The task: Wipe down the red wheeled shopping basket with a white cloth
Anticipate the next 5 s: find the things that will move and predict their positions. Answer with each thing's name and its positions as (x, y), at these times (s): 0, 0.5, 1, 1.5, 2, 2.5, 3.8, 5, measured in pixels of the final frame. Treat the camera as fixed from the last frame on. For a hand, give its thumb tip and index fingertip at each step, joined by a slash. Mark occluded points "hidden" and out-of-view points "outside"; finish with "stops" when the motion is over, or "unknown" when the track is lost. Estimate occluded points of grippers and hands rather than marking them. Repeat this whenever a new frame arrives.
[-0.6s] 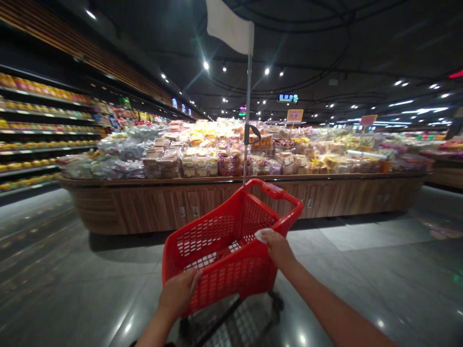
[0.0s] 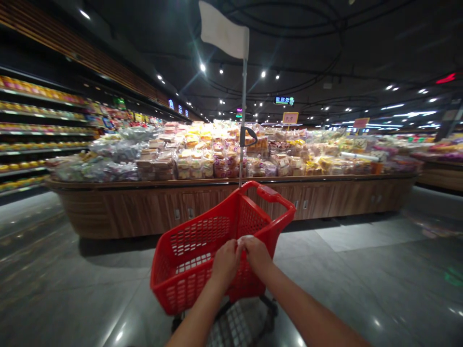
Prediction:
red wheeled shopping basket with flag pole: (221, 255) (217, 256) (214, 254) (211, 255) (207, 252) (205, 253) (209, 250) (210, 253)
white cloth: (242, 241) (287, 216) (282, 232) (285, 226) (267, 233) (236, 236) (259, 258) (270, 237)
left hand: (238, 244)/(235, 249) (227, 248)/(224, 254) (217, 251)/(214, 258) (211, 254)/(209, 259) (241, 239)/(238, 247) (230, 239)/(232, 247) (212, 253)/(217, 263) (209, 259)/(214, 267)
right hand: (247, 243)/(239, 243) (291, 220)/(284, 214) (284, 240)/(278, 235) (291, 234)/(285, 230) (276, 236)/(267, 232) (241, 238)/(240, 242) (274, 253)/(258, 257) (277, 250)/(272, 245)

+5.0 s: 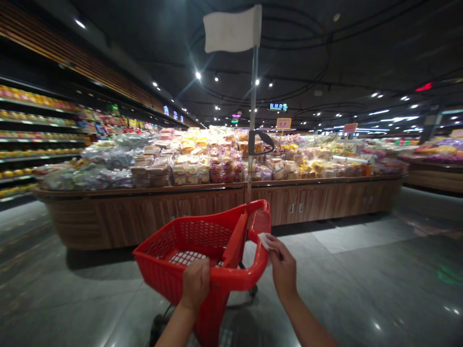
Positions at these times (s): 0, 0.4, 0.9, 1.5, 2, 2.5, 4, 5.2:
red wheeled shopping basket with flag pole: (207, 258) (208, 259) (210, 252) (211, 252) (207, 257) (204, 259) (205, 253) (215, 250)
white cloth: (265, 240) (260, 246) (255, 253) (261, 231) (247, 231) (233, 241) (242, 223) (258, 240)
left hand: (206, 264)/(211, 272) (200, 264)/(207, 271) (236, 263)/(235, 263) (244, 263)/(231, 272) (244, 265)/(231, 272) (242, 265)/(230, 272) (236, 263)/(224, 270) (232, 264)/(219, 272)
right hand: (272, 252)/(267, 247) (268, 255)/(261, 252) (259, 270)/(256, 252) (265, 247)/(263, 231) (250, 235)/(240, 235) (235, 238)/(232, 244) (246, 222)/(241, 227) (259, 245)/(258, 240)

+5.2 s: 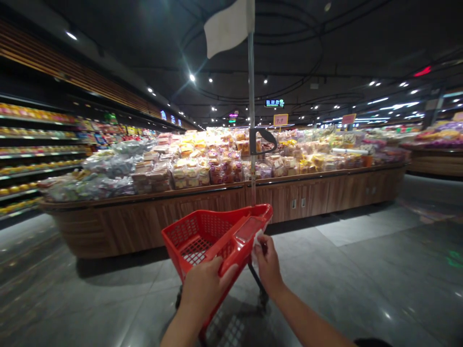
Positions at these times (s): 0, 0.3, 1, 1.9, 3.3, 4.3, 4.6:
white cloth: (258, 238) (254, 238) (260, 217) (241, 227) (241, 245) (243, 230) (233, 225)
left hand: (233, 263)/(222, 271) (232, 262)/(221, 270) (216, 266)/(207, 276) (230, 249)/(215, 234) (226, 246)/(213, 233) (222, 249)/(210, 233) (223, 248)/(210, 232)
right hand: (260, 242)/(259, 238) (256, 243)/(254, 240) (263, 219)/(258, 217) (242, 228)/(241, 232) (243, 254)/(239, 250) (245, 230)/(241, 230) (234, 225)/(229, 229)

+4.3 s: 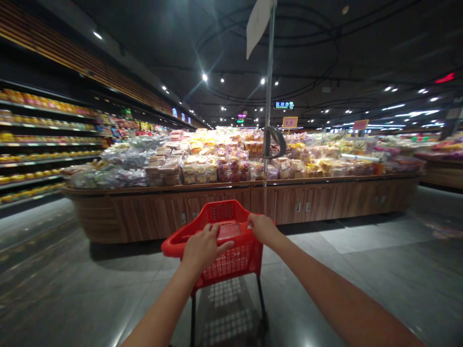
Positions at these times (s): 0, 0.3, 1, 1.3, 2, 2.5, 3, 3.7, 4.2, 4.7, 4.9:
white cloth: (250, 226) (241, 220) (287, 209) (287, 218) (248, 231) (273, 226) (260, 234) (269, 222) (255, 227) (259, 231) (252, 250)
left hand: (231, 240)/(219, 225) (232, 239)/(219, 224) (230, 242)/(219, 224) (229, 242)/(218, 224) (226, 240)/(216, 222) (224, 240)/(214, 223) (229, 239)/(218, 223) (221, 239)/(214, 221) (244, 242)/(243, 232) (244, 240)/(242, 239) (245, 239)/(244, 237)
right hand: (252, 225)/(249, 226) (242, 220)/(237, 224) (292, 203)/(287, 203) (294, 208)/(291, 209) (251, 238)/(243, 231) (277, 232)/(275, 230) (260, 236)/(255, 228) (274, 223)/(268, 220) (258, 227)/(252, 232) (265, 240)/(259, 233) (254, 250)/(253, 248)

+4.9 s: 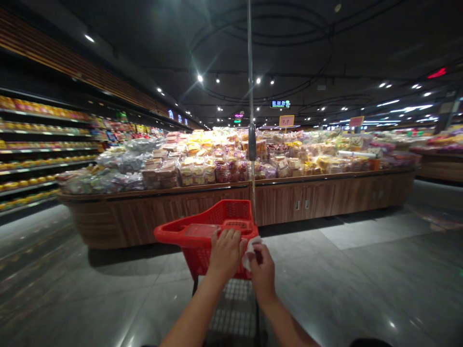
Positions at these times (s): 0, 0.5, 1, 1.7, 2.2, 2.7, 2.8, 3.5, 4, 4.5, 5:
red wheeled shopping basket with flag pole: (216, 240) (214, 240) (218, 240) (224, 243) (225, 243) (229, 246) (231, 246) (243, 248) (253, 252) (257, 252) (259, 248)
white cloth: (251, 251) (251, 251) (249, 235) (230, 258) (238, 235) (239, 238) (240, 239) (251, 240) (252, 244) (236, 229) (218, 238)
left hand: (243, 240)/(242, 238) (244, 241)/(241, 238) (232, 250)/(232, 245) (206, 256)/(211, 258) (225, 248)/(220, 251) (224, 250)/(215, 261) (224, 251)/(215, 261) (217, 252)/(209, 263) (216, 247)/(212, 249) (214, 253)/(207, 249) (213, 254)/(206, 249)
right hand: (253, 251)/(251, 248) (256, 248)/(253, 244) (256, 247)/(249, 242) (240, 273)/(231, 269) (245, 244)/(238, 234) (242, 246)/(234, 238) (243, 247)/(235, 239) (254, 250)/(246, 241) (255, 251)/(247, 240) (245, 235)/(237, 231) (222, 241)/(222, 246)

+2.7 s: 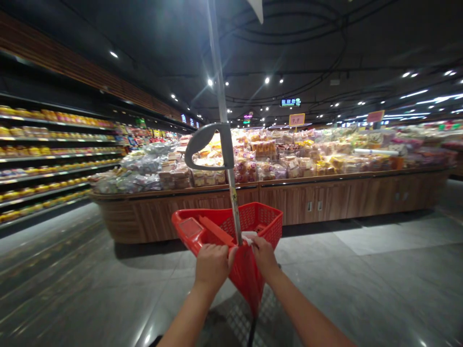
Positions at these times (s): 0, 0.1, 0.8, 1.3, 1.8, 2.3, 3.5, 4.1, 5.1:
red wheeled shopping basket with flag pole: (239, 245) (241, 245) (253, 247) (263, 251) (267, 252) (269, 248) (267, 239) (266, 238) (271, 244)
white cloth: (249, 237) (250, 238) (261, 240) (261, 244) (245, 228) (229, 237) (226, 226) hidden (230, 216)
left hand: (235, 249)/(226, 258) (234, 249)/(226, 259) (228, 250)/(220, 260) (226, 245)/(223, 247) (225, 251)/(218, 246) stops
right hand: (252, 246)/(243, 238) (253, 247)/(244, 239) (264, 250)/(255, 240) (264, 250)/(257, 240) (255, 235)/(247, 230) (233, 240)/(232, 244) (227, 235)/(226, 234) unknown

